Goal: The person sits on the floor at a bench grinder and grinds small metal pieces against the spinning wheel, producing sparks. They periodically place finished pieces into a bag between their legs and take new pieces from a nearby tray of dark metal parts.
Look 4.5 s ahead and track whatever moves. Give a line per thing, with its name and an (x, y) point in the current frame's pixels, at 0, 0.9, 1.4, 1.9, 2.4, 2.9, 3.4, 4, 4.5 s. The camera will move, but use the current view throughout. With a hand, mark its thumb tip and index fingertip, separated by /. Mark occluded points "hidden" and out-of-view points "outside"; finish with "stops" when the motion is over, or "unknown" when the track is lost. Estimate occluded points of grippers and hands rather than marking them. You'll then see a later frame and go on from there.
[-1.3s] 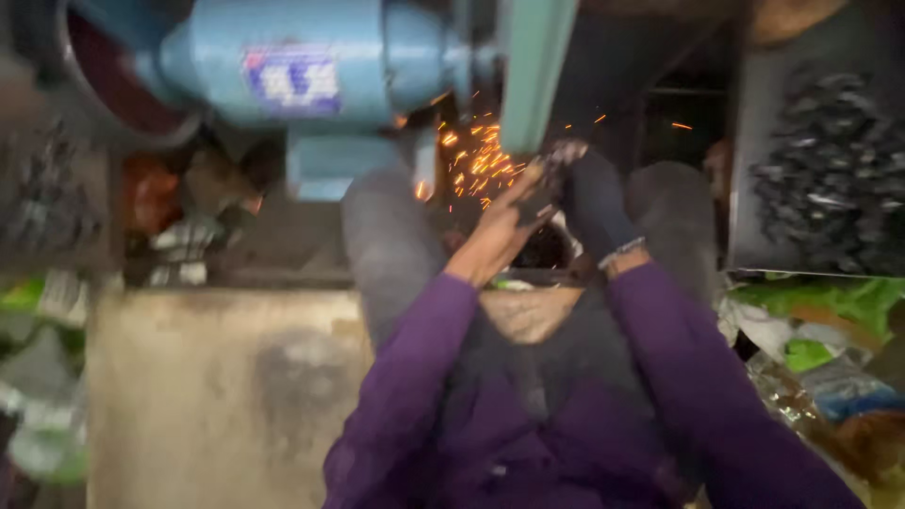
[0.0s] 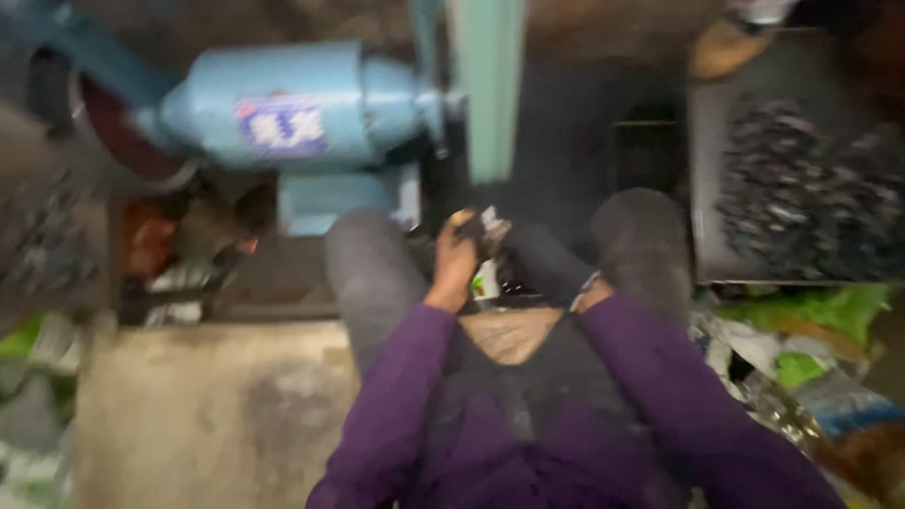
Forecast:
small dark metal piece: (489, 223) (500, 217) (497, 209) (511, 189) (492, 206) (498, 218) hidden hidden hidden
left hand: (478, 234)/(478, 214) (489, 217)/(507, 203) (484, 226)/(496, 209) (502, 218)/(509, 193) (485, 224)/(496, 204) (478, 227)/(487, 208) (535, 308)/(570, 273) (522, 299)/(562, 268) (488, 227)/(492, 218)
right hand: (500, 238)/(493, 247) (509, 218)/(498, 224) (507, 220)/(512, 207) (526, 188)/(518, 195) (493, 222)/(493, 236) (499, 221)/(501, 215) (614, 182)/(623, 173) (739, 119)/(748, 108) (512, 232)/(508, 208)

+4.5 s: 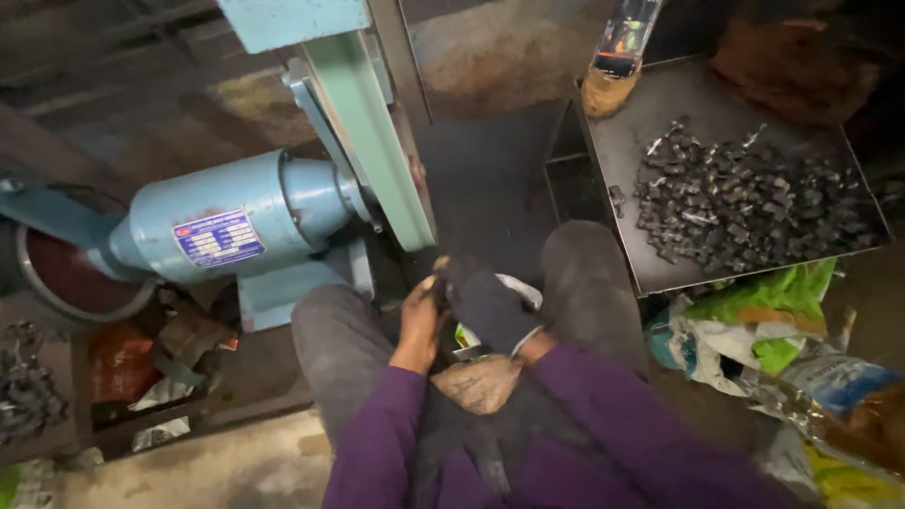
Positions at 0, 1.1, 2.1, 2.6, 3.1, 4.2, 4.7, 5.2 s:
small dark metal piece: (441, 286) (447, 257) (438, 290) (440, 255) (432, 263) hidden hidden hidden
left hand: (439, 283)/(441, 275) (441, 294)/(441, 262) (429, 284)/(431, 265) (431, 270)/(442, 255) (433, 271)/(443, 260) (509, 371)/(541, 340) (497, 342)/(524, 319) (426, 298)/(423, 266)
right hand: (452, 287)/(443, 265) (446, 272)/(441, 259) (439, 288)/(435, 289) (453, 262)/(452, 267) (436, 276)/(431, 284) (594, 188)/(606, 176) (613, 215)/(640, 195) (440, 285)/(436, 293)

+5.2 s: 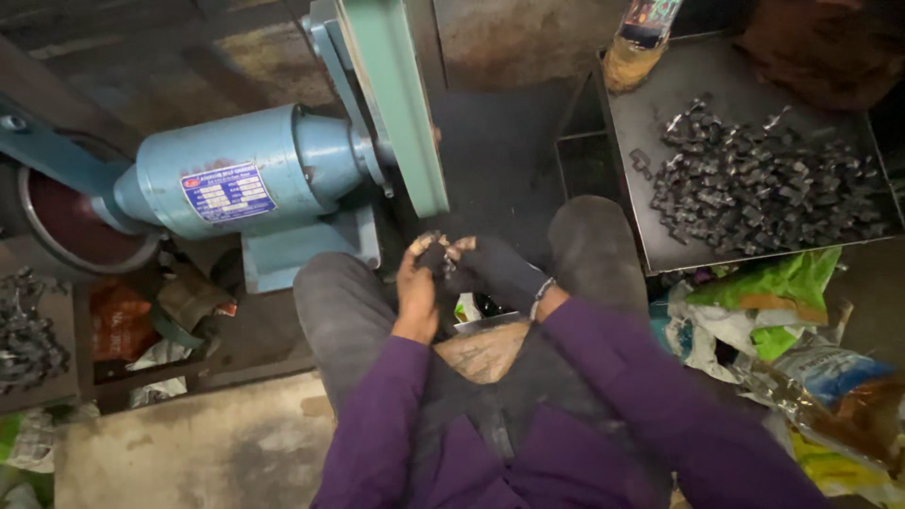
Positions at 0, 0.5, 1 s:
small dark metal piece: (447, 254) (447, 223) (453, 227)
left hand: (434, 267)/(432, 234) (444, 254)/(451, 238) (447, 252)/(448, 229)
right hand: (450, 253)/(446, 261) (454, 235)/(448, 247) (457, 245)/(456, 237)

